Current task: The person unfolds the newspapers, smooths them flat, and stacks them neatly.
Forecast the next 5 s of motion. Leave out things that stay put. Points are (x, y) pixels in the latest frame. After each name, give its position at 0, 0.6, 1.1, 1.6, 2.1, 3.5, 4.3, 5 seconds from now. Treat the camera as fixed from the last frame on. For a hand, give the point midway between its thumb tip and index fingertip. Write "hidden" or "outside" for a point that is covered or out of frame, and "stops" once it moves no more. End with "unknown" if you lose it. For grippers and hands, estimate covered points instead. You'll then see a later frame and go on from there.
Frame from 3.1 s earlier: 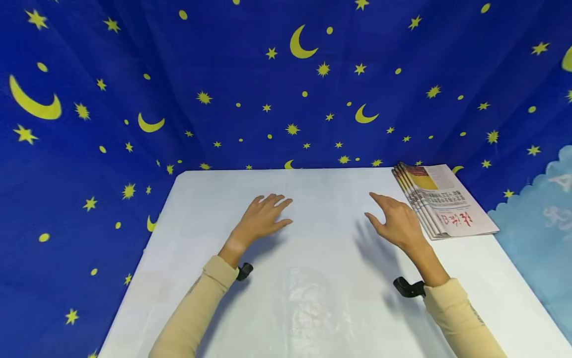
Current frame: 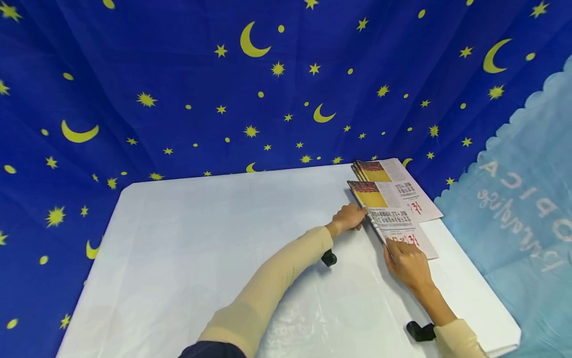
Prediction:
Chinese newspaper with red masthead: (391, 216) (382, 229) (356, 244) (329, 254) (298, 261) (272, 262) (273, 270) (275, 271)
left hand: (363, 216) (350, 224) (323, 240) (293, 254) (259, 259) (232, 265) (235, 269) (239, 221)
right hand: (385, 244) (364, 259) (336, 273) (308, 293) (293, 306) (318, 270) (300, 267) (304, 273)

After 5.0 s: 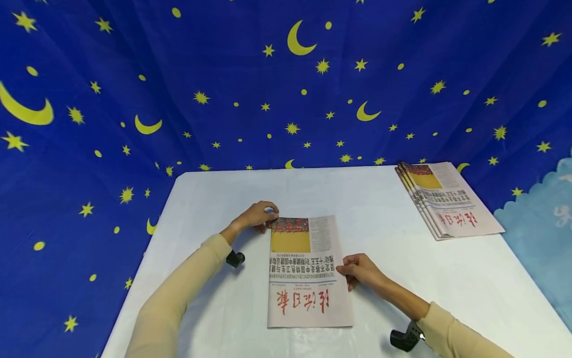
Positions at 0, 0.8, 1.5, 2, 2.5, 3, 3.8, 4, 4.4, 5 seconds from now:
Chinese newspaper with red masthead: (307, 266) (309, 267) (312, 269) (312, 269) (313, 272) (311, 275) (312, 284) (313, 287) (312, 291) (313, 292)
left hand: (276, 215) (277, 222) (274, 225) (273, 225) (272, 223) (274, 224) (267, 234) (261, 237) (255, 245) (250, 257)
right hand: (336, 272) (338, 272) (343, 265) (345, 261) (345, 267) (341, 273) (349, 272) (351, 273) (357, 274) (361, 274)

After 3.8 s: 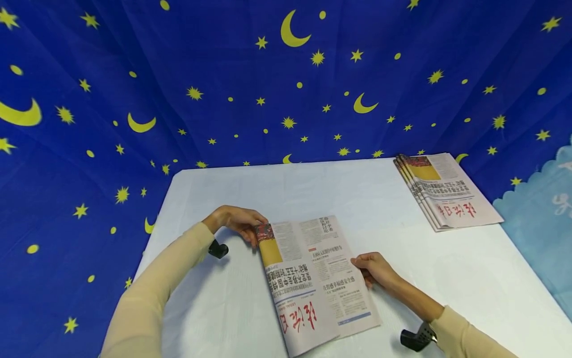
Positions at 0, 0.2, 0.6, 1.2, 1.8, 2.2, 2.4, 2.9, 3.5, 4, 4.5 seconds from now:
left hand: (266, 230) (260, 234) (253, 242) (249, 254) (261, 240) (248, 245) (241, 240) (239, 230) (236, 263) (237, 302) (239, 326)
right hand: (348, 266) (350, 267) (356, 269) (360, 268) (371, 262) (375, 263) (376, 263) (376, 268) (379, 269) (382, 286) (387, 302)

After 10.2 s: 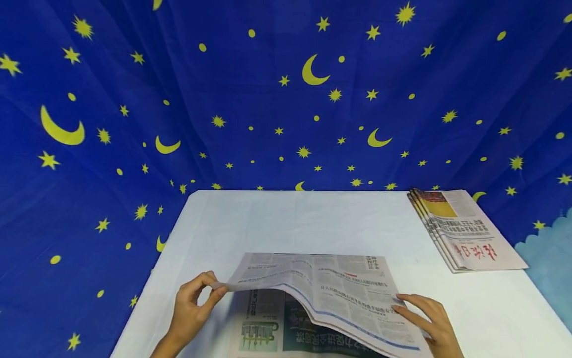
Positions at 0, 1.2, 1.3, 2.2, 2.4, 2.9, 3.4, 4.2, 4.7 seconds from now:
Chinese newspaper with red masthead: (316, 306) (315, 273) (314, 271) (316, 265) stops
left hand: (221, 290) (236, 241) (238, 241) (252, 236) (253, 236) (254, 235) (256, 243) (254, 248) (251, 240)
right hand: (393, 322) (400, 235) (399, 234) (385, 242) (384, 242) (381, 235) (380, 239) (378, 265) (379, 267)

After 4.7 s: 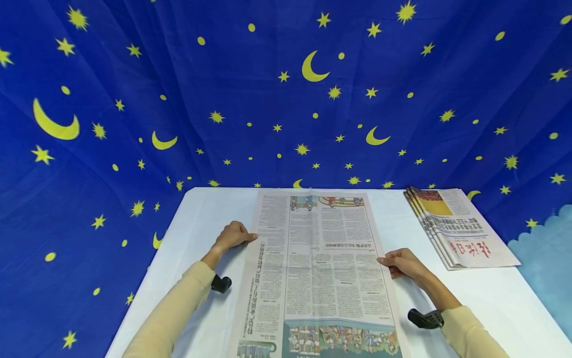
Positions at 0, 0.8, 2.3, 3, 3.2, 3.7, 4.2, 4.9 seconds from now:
left hand: (249, 237) (313, 228) (374, 253) (373, 257) (373, 257) (372, 253) (364, 245) (309, 222)

